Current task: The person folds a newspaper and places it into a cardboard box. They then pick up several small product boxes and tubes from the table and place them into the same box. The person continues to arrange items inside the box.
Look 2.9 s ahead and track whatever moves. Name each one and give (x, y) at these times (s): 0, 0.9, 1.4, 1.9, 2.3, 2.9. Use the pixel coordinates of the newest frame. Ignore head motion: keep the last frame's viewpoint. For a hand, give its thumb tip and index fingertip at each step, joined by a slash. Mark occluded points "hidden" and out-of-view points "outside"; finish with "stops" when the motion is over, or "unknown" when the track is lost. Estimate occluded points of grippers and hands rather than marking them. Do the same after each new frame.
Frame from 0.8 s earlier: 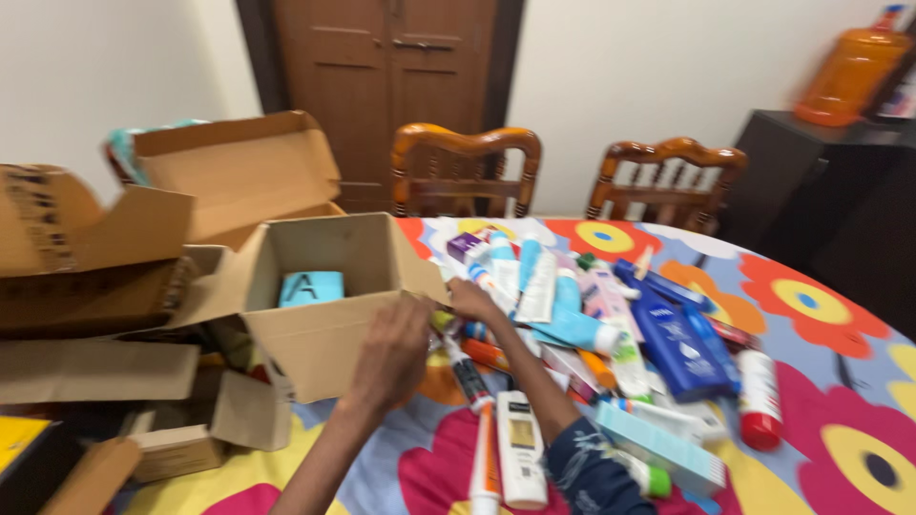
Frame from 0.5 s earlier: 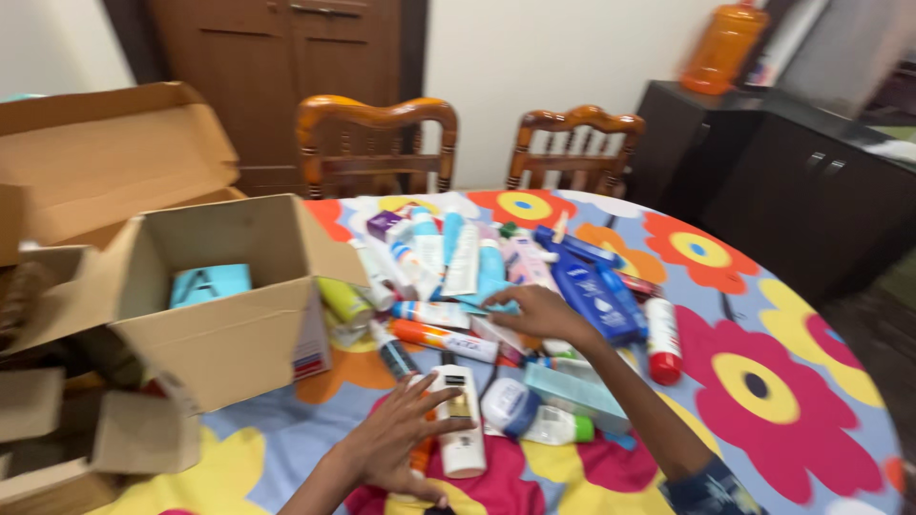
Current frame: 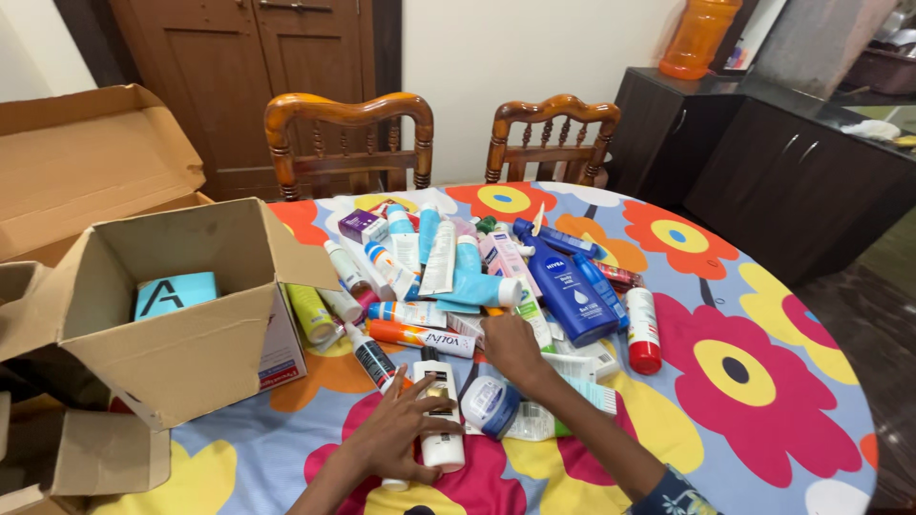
small white and pink product carton: (468, 328) (473, 328) (453, 299) (359, 270) (221, 258) (251, 314)
open square brown cardboard box: (179, 308) (179, 308) (179, 308) (209, 317) (240, 344) (257, 349)
left hand: (434, 482)/(460, 434) (440, 482)/(459, 419) (380, 356)/(371, 330) (257, 307)/(243, 268) (288, 383)/(290, 331) (300, 383)/(302, 348)
right hand: (487, 334)/(490, 336) (498, 325)/(498, 314) (488, 309)/(483, 281) (391, 291)/(399, 242) (290, 254)/(283, 225) (296, 340)/(301, 321)

